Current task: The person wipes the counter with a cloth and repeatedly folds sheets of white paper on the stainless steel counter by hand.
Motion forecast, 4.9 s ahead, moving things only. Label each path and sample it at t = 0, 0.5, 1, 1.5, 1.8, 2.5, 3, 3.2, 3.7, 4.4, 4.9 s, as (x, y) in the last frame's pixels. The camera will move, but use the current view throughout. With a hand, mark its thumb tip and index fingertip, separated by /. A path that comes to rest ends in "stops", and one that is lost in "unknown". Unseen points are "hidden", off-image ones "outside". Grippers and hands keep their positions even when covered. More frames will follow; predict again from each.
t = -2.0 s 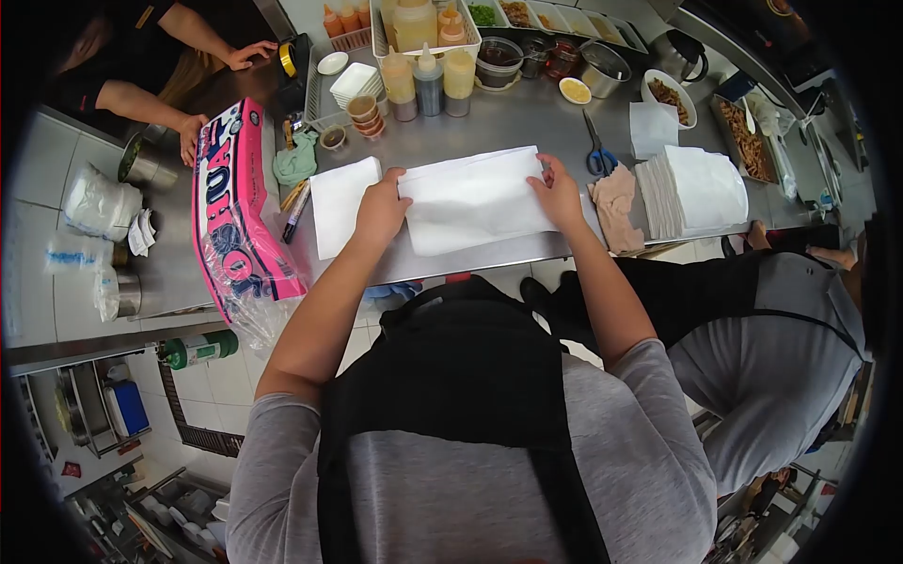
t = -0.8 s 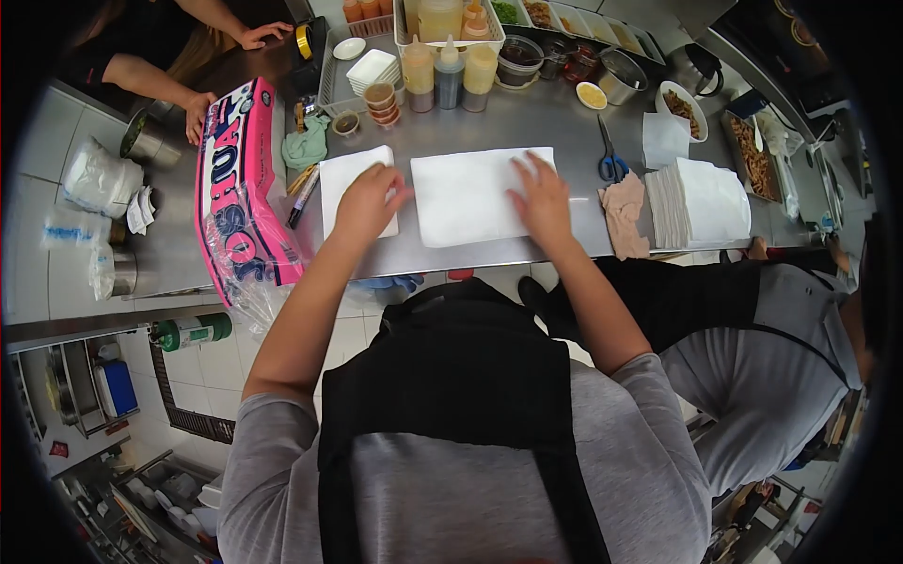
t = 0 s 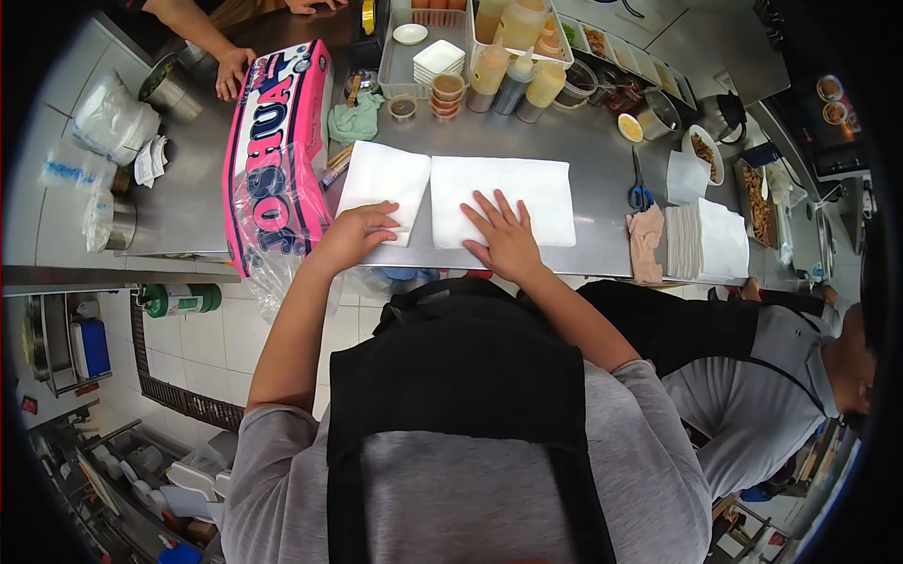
white paper napkin: (385, 192) (386, 193) (462, 178) (520, 199) (504, 205) (501, 203) (483, 199) (483, 199) (483, 199) (483, 199) hidden
white paper napkin: hidden hidden hidden (370, 189) (370, 189) (370, 189) (380, 194) (365, 189) (361, 190) (425, 167) (496, 192)
small stack of folded white napkins: (385, 195) (385, 195) (385, 195) (385, 195) (385, 195) (385, 195) (381, 196) (365, 191) stops
left hand: (391, 238)/(393, 227) (387, 225)/(390, 219) (382, 196)/(380, 178) (462, 158)/(454, 147) (450, 186)/(441, 155) (437, 182)/(433, 152) (372, 247)/(374, 227) (369, 239)/(363, 218) (359, 225)/(357, 219) (360, 195)/(362, 177) (436, 178)/(424, 163)
right hand: (465, 243)/(466, 208) (464, 243)/(464, 206) (525, 178)/(525, 164) (572, 195)/(582, 182) (565, 191)/(577, 174) (556, 188)/(573, 169) (445, 243)/(441, 205) (440, 248)/(434, 208) (432, 241)/(428, 201) (502, 165)/(506, 156) (551, 168)/(560, 165)

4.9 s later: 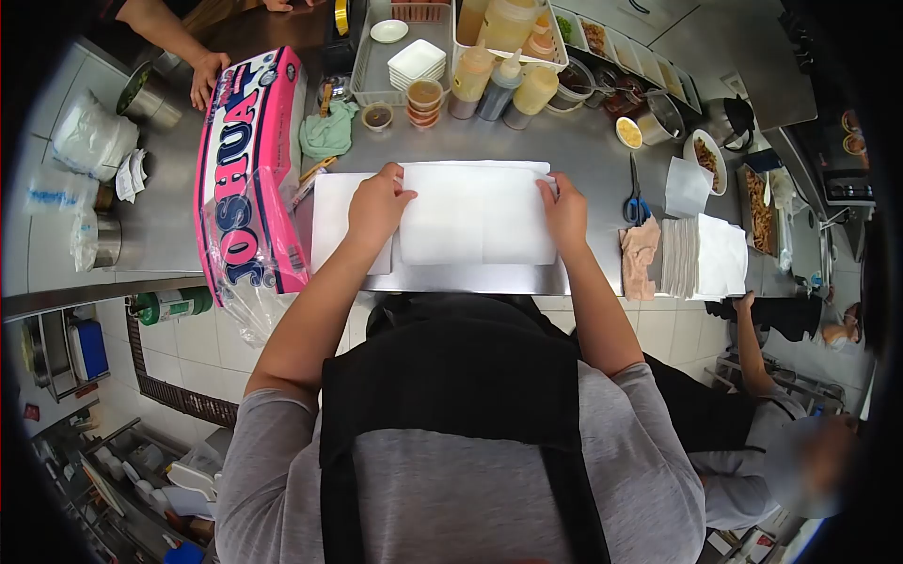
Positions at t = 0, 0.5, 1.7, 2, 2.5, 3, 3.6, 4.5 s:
white paper napkin: (476, 216) (482, 209) (470, 243) (470, 243) (470, 243) hidden hidden hidden
white paper napkin: (340, 216) (340, 216) (340, 216) (337, 221) (362, 259) (496, 239) (495, 223) (480, 215)
left hand: (413, 196)/(400, 179) (410, 193)/(396, 174) (368, 264)/(365, 250) (362, 262)/(363, 252) (370, 270)/(371, 257) (424, 200)/(420, 185) (418, 197)/(411, 179) (385, 257)/(385, 235)
right hand: (539, 182)/(549, 177) (536, 175)/(544, 170) (450, 262)/(450, 230) (451, 270)/(454, 238) (401, 275)/(395, 251) (573, 201)/(580, 198) (554, 187)/(562, 185) (498, 218)/(512, 193)

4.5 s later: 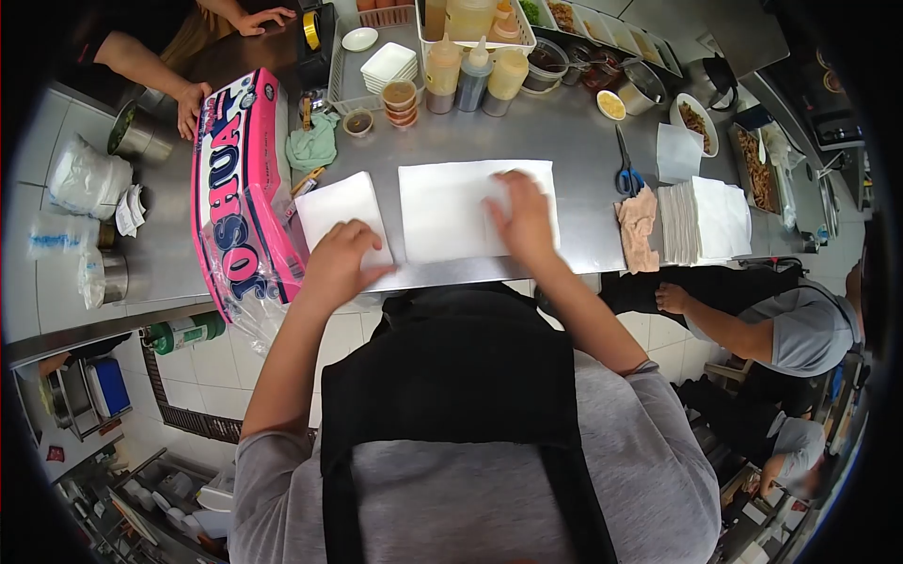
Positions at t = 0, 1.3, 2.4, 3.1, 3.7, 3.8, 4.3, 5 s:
white paper napkin: (343, 214) (438, 254) (475, 207) (454, 210) (454, 210) (454, 210) (454, 210) hidden
white paper napkin: hidden (332, 212) (332, 212) (332, 212) (335, 225) (341, 231) (479, 232) (480, 209)
left hand: (380, 257)/(377, 235) (374, 246)/(371, 225) (410, 184)/(399, 168) (380, 251)/(365, 238) (360, 263)/(358, 256) (367, 266)/(366, 259) (407, 226)/(402, 209) (416, 194)/(398, 193)
right hand: (487, 204)/(497, 178) (510, 223)/(503, 203) (540, 175)/(549, 159) (477, 215)/(472, 186) (429, 249)/(420, 218) (417, 256)/(406, 222) (546, 185)/(547, 180) (530, 176)/(545, 171)

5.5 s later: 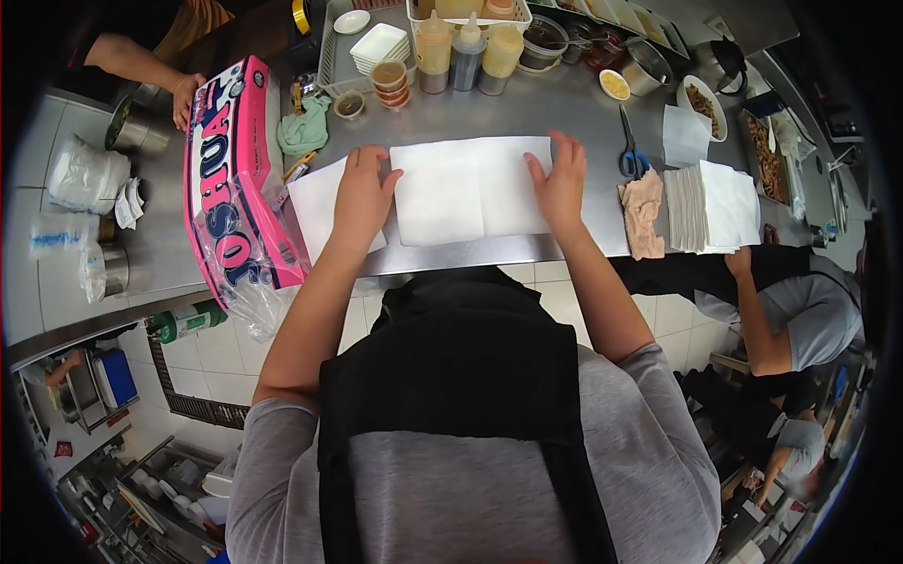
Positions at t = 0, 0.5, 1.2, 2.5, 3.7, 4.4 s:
white paper napkin: (322, 207) (322, 207) (317, 222) (470, 185) (425, 223) (425, 223)
white paper napkin: hidden hidden hidden (327, 217) (329, 218) (377, 232)
left hand: (399, 174)/(381, 170) (356, 261)/(352, 247) (344, 251)/(345, 241) (397, 170)/(387, 160) (356, 256)/(352, 247) (324, 263)/(326, 242)

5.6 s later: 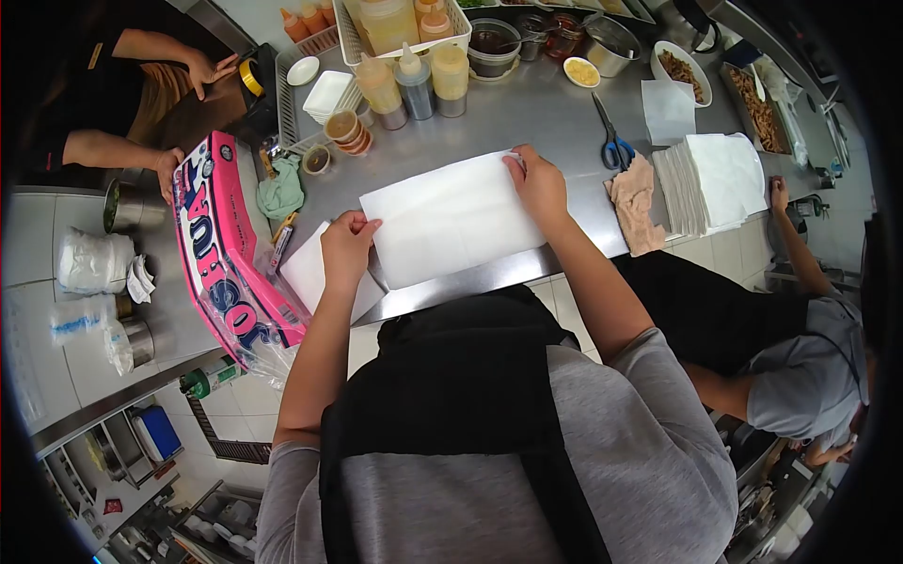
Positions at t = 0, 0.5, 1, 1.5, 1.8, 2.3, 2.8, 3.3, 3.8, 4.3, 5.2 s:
white paper napkin: (451, 219) (448, 220) (448, 220) (493, 173) (540, 140) stops
white paper napkin: (313, 272) (313, 272) (313, 272) (313, 272) (313, 272) (313, 272) (308, 285) (378, 332) (468, 288) (459, 300) (459, 300)
stack of unfolded white napkins: (451, 220) (451, 220) (457, 212) (495, 172) (540, 140) stops
left hand: (378, 222)/(370, 225) (410, 216)/(400, 198) (442, 235)/(430, 191) (406, 272)/(393, 231) (378, 305)/(361, 276) (355, 309)/(353, 299) (349, 303)/(347, 296) (347, 316)/(333, 296) (388, 260)/(384, 241) (351, 292)/(349, 276) (303, 291)/(302, 284)
right hand: (507, 158)/(516, 155) (474, 175)/(477, 151) (498, 184)/(530, 153) (543, 146)/(563, 123) (525, 153)/(540, 118) (470, 201)/(477, 167) (425, 273)/(422, 244) (375, 312)/(371, 298) (511, 229)/(519, 221) (424, 312)/(412, 271) (405, 317)/(393, 280)

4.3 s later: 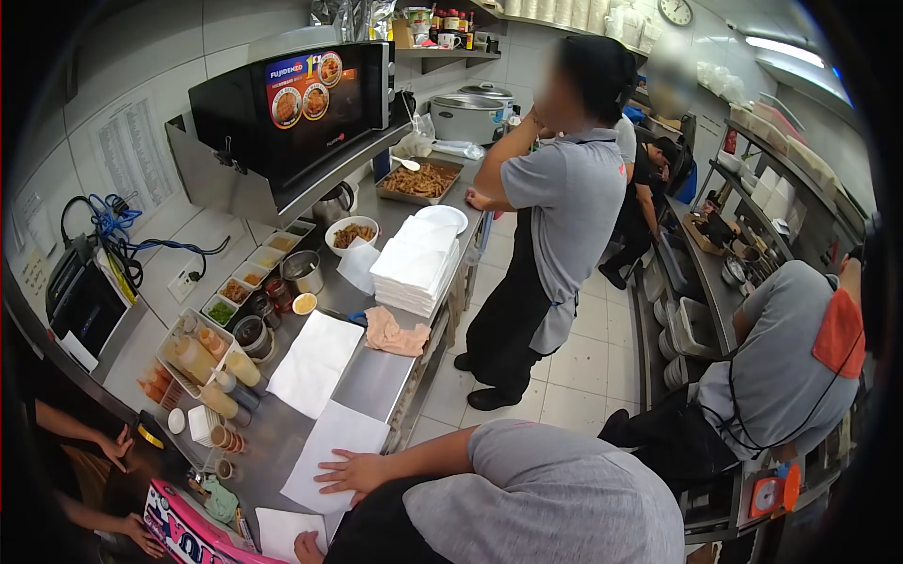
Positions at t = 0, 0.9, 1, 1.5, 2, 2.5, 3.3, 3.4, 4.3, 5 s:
white paper napkin: (288, 533) (283, 529) (279, 528) (306, 525) (318, 460) (338, 463) (335, 465) stops
left hand: (320, 540)/(309, 531) (277, 543)/(274, 541) (260, 545)/(254, 541) (296, 538)/(292, 535) (280, 494)/(271, 488) (303, 492)/(295, 491) (291, 488)/(288, 497) (291, 487)/(289, 497) (319, 527)/(304, 522) (318, 538)/(314, 534)
right hand: (353, 502)/(321, 486) (346, 514)/(317, 499) (347, 513)/(318, 498) (310, 514)/(276, 503) (320, 417)/(317, 413) (347, 424)/(339, 405) (349, 420)/(339, 409) (350, 420)/(340, 409) (339, 464)/(319, 454) (338, 483)/(313, 471)

